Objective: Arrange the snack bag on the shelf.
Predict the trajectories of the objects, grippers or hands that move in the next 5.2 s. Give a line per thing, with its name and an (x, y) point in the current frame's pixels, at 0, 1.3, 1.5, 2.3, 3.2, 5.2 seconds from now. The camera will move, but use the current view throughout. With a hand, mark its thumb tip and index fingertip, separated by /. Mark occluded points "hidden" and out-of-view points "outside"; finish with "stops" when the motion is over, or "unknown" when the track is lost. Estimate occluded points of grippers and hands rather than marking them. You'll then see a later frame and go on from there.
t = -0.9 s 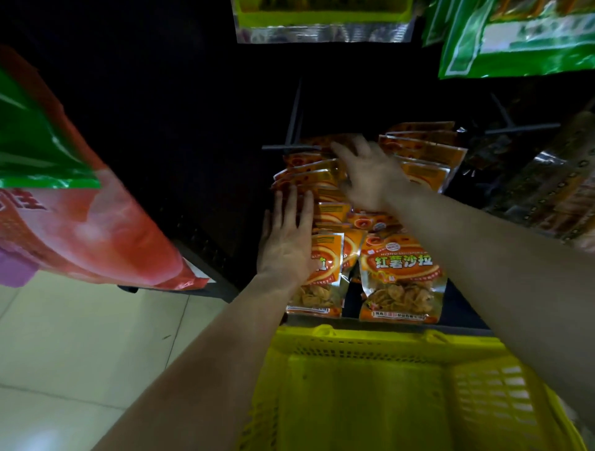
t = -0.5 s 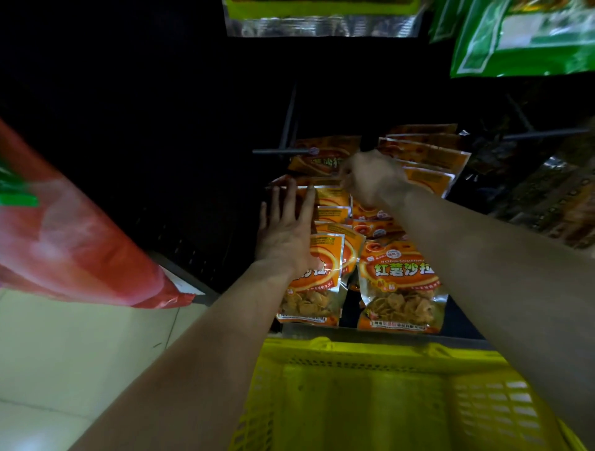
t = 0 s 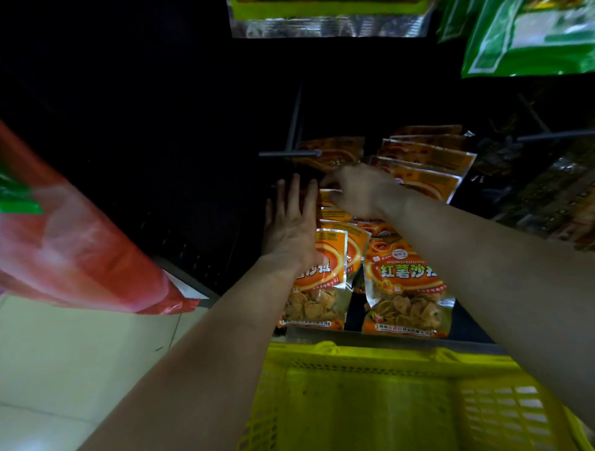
orange snack bag: (330, 198) (322, 184) (322, 184) (322, 184) (322, 184) hidden
bunch of orange snack bags: (423, 172) (425, 168) (427, 176) (427, 185) (434, 185) (422, 178)
left hand: (327, 262)/(310, 177) (333, 275)/(313, 187) (362, 280)/(344, 189) (405, 251)/(397, 179) (435, 211)/(418, 163) (395, 149)/(387, 142)
right hand: (326, 190)/(319, 178) (407, 196)/(408, 164) (418, 246)/(418, 195) (422, 262)/(433, 195) (423, 253)/(413, 209) (422, 248)/(419, 195)

